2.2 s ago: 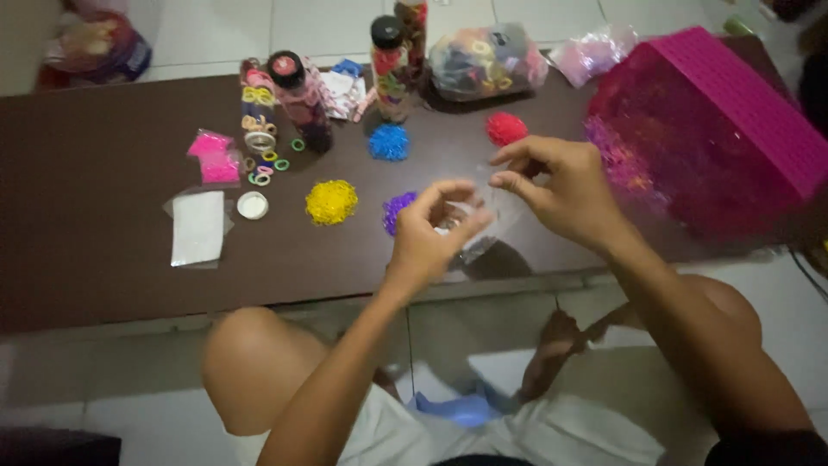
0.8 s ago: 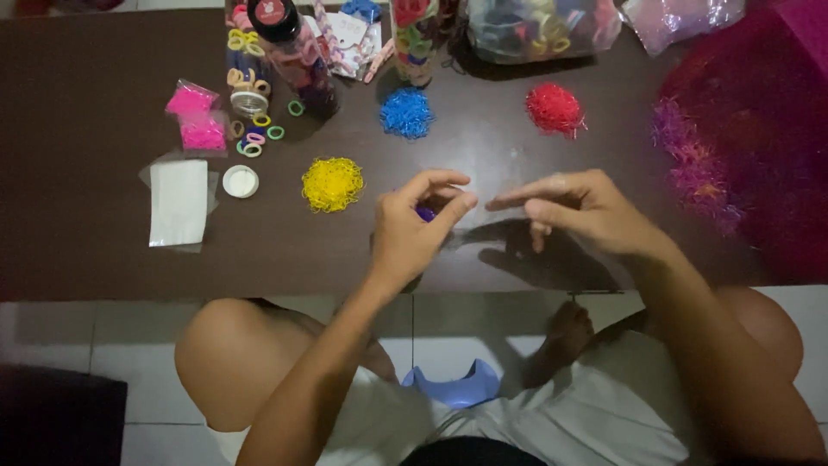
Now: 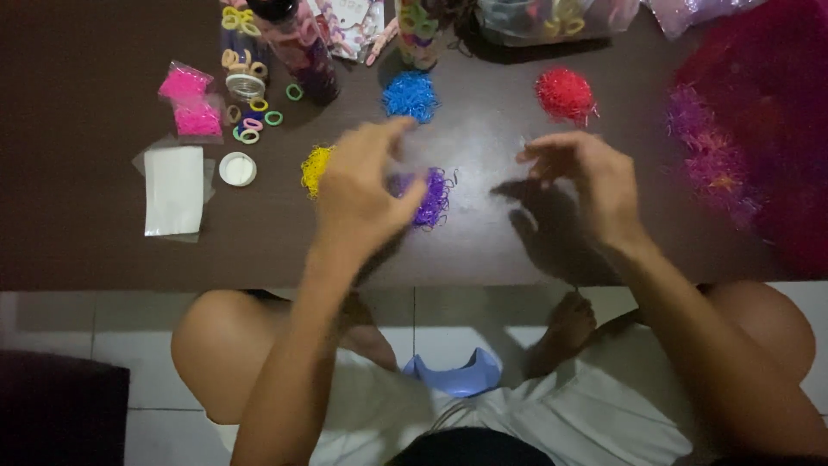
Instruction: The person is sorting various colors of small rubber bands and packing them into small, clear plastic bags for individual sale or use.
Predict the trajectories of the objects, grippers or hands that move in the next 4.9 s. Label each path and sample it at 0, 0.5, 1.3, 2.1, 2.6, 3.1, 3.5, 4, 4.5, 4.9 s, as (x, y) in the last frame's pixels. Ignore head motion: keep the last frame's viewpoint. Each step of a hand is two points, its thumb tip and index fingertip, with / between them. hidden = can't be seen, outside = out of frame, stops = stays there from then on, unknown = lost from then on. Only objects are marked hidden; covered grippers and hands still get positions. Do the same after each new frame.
small clear plastic bag: (411, 145) (295, 109) (288, 108) (279, 102) (308, 110) (453, 174) (462, 186) (480, 192) (482, 202) (487, 193)
pile of purple rubber bands: (426, 197) (409, 198) hidden (500, 185) (510, 184) (523, 184) (532, 179) (550, 165) stops
left hand: (420, 171)/(413, 124) (333, 118)/(287, 79) (329, 114)/(287, 82) (316, 110)/(274, 78) (346, 121)/(311, 86) (468, 186)/(452, 148) (474, 196)/(463, 153) (491, 206)/(475, 163) (480, 193)/(476, 173) (477, 186)/(466, 165)
right hand: (541, 180)/(504, 165) (389, 238)/(378, 187) (426, 215)/(428, 206) (486, 191)/(494, 156) (497, 179)/(506, 168) (493, 202)/(512, 148) (503, 193)/(513, 166) (503, 181)/(516, 166) (501, 190)/(511, 187) (532, 166)/(529, 167)

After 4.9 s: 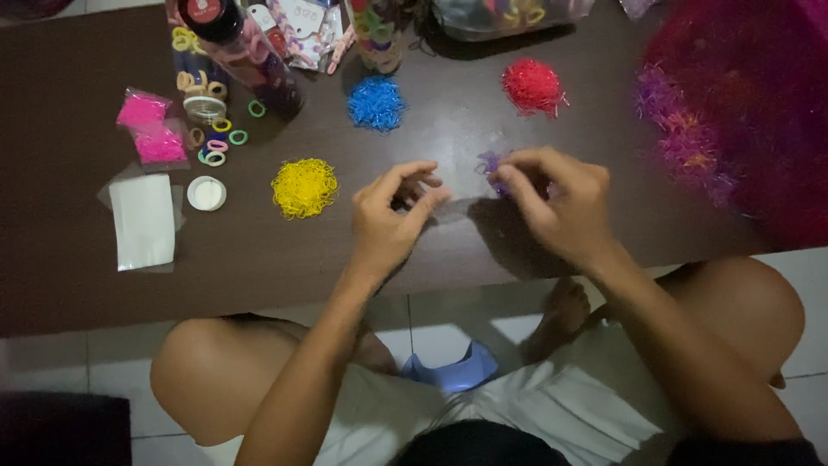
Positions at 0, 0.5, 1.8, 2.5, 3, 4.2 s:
small clear plastic bag: (459, 197) (468, 194) (461, 191) (458, 205) (455, 182) (452, 175)
pile of purple rubber bands: (505, 177) (505, 177) (505, 177) (505, 177) (505, 177) (513, 153)
left hand: (449, 190)/(435, 169) (448, 191)/(438, 171) (435, 185)/(432, 160) (466, 211)/(459, 171) (460, 201)/(443, 163) (461, 196)/(437, 160)
right hand: (502, 166)/(499, 166) (513, 185)/(475, 178) (529, 214)/(466, 173) (508, 219)/(462, 201) (590, 162)/(574, 132) (516, 176)/(521, 123)

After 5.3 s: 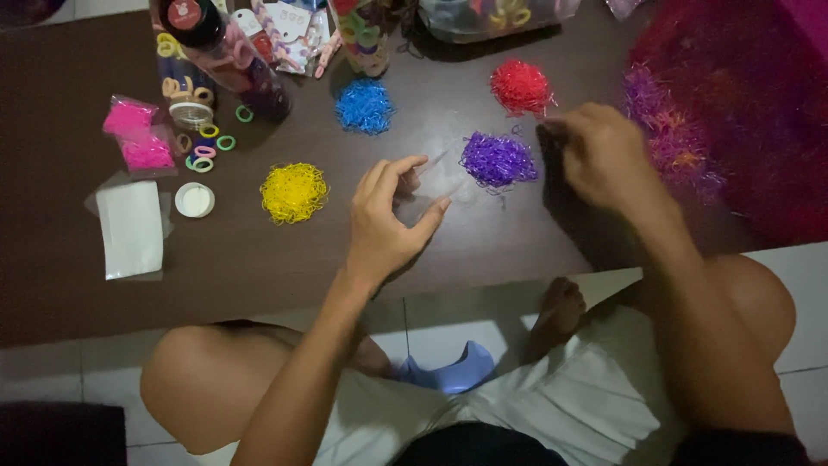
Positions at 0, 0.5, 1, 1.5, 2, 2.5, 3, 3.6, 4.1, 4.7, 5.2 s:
small clear plastic bag: (442, 176) (438, 180) (440, 181) (441, 187) (442, 202) (452, 195) (453, 195) (451, 204) (449, 205) (436, 219) (432, 218)
left hand: (449, 200)/(425, 164) (453, 204)/(427, 165) (454, 209)/(429, 159) (457, 212)/(431, 177) (456, 209)/(434, 174) (445, 200)/(436, 185) (445, 195)/(435, 183) (433, 186)/(427, 189) (433, 188)/(417, 207) (289, 268)/(308, 267) (421, 277)/(412, 281)
right hand: (568, 149)/(559, 138) (562, 149)/(554, 150) (567, 164)/(560, 152) (551, 169)/(553, 158) (457, 214)/(464, 202) (472, 192)/(478, 184) (475, 186)/(480, 179) (483, 187)/(472, 180) (499, 186)/(461, 192) (488, 197)/(450, 201) (477, 212)/(443, 206)

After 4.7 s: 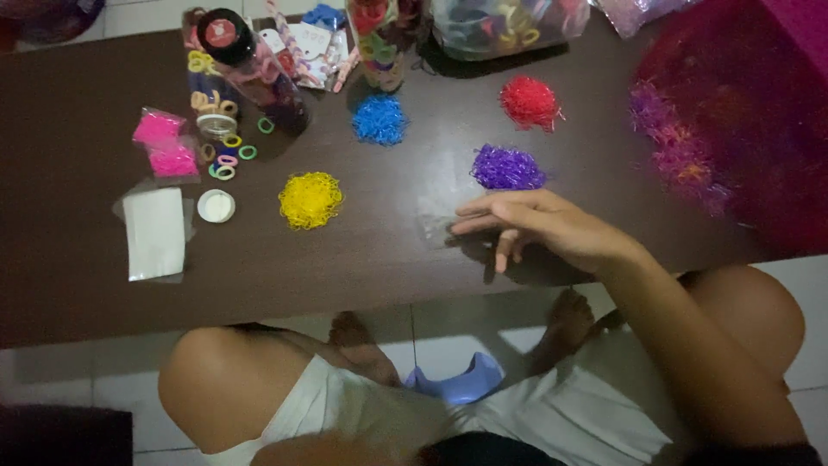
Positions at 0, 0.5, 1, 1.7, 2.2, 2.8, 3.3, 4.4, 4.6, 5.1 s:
small clear plastic bag: (446, 224) (443, 223) (468, 206) (478, 208) (483, 207) (477, 217) (481, 210) (487, 209) stops
left hand: (305, 268)/(323, 267) (434, 274)/(424, 279) (522, 253)/(502, 172) (480, 211)/(483, 182) (466, 221)/(475, 185) (493, 236)/(490, 187) (485, 227)/(484, 182) (488, 219)/(484, 184) stops
right hand: (497, 203)/(460, 207) (486, 217)/(453, 211) (501, 216)/(470, 207) (516, 200)/(477, 190) (544, 196)/(511, 205) (518, 207)/(495, 224) (555, 202)/(560, 172) (565, 177)/(561, 171) (562, 181)/(559, 175) (527, 203)/(522, 198)

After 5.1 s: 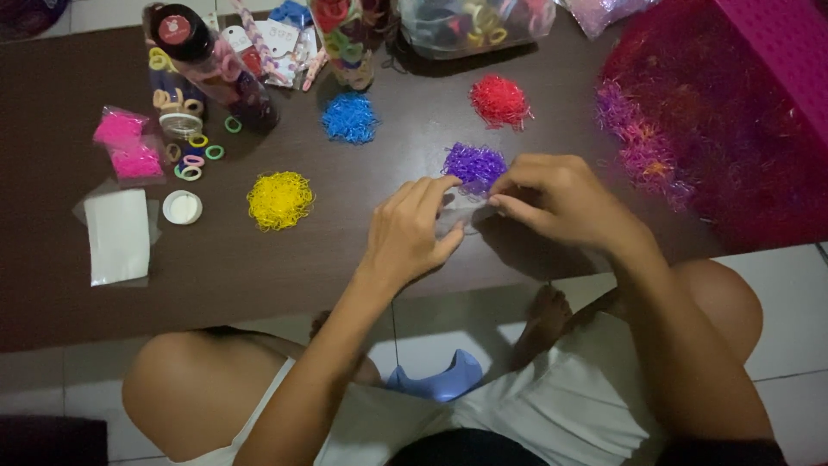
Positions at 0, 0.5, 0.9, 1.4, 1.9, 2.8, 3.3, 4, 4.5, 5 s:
small clear plastic bag: (461, 211) (458, 206) (459, 208) (459, 208) (459, 209) (456, 206) (449, 210) (442, 222) (450, 216) (430, 188)
left hand: (462, 221)/(458, 184) (461, 229)/(451, 167) (458, 232)/(456, 171) (457, 233)/(461, 175) (456, 231)/(457, 176) (476, 243)/(454, 155) (458, 230)/(459, 173) (472, 245)/(469, 183) (463, 238)/(471, 185) (459, 205)/(434, 162)
right hand: (496, 203)/(491, 198) (491, 193)/(484, 188) (490, 196)/(485, 193) (474, 212)/(475, 204) (487, 182)/(463, 197) (496, 177)/(507, 184) (475, 234)/(476, 215) (450, 245)/(435, 244) (498, 201)/(469, 206) (515, 204)/(518, 170)

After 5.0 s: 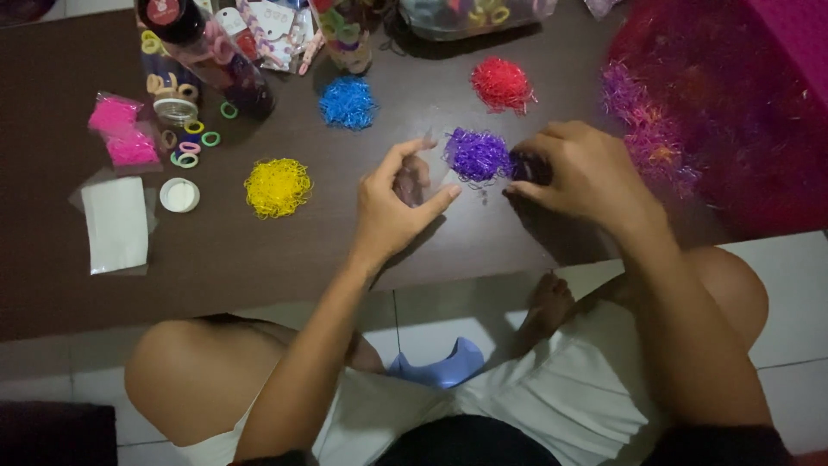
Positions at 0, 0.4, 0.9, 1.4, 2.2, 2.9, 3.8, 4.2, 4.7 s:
small clear plastic bag: (430, 173) (429, 173) (430, 174) (430, 175) (431, 176) (431, 176) (431, 176) (440, 186) (455, 190)
left hand: (459, 191)/(433, 146) (459, 192)/(434, 149) (459, 192)/(437, 148) (458, 194)/(436, 151) (460, 194)/(436, 151) (459, 197)/(438, 150) (459, 196)/(438, 150) (463, 206)/(447, 155) (468, 208)/(453, 164)
right hand: (516, 190)/(520, 155) (528, 169)/(529, 162) (532, 170)/(535, 163) (536, 167)/(526, 159) (535, 157)/(530, 154) (530, 165)/(534, 154) (531, 160)/(530, 154) (532, 158)/(529, 152) (505, 171)/(501, 165)

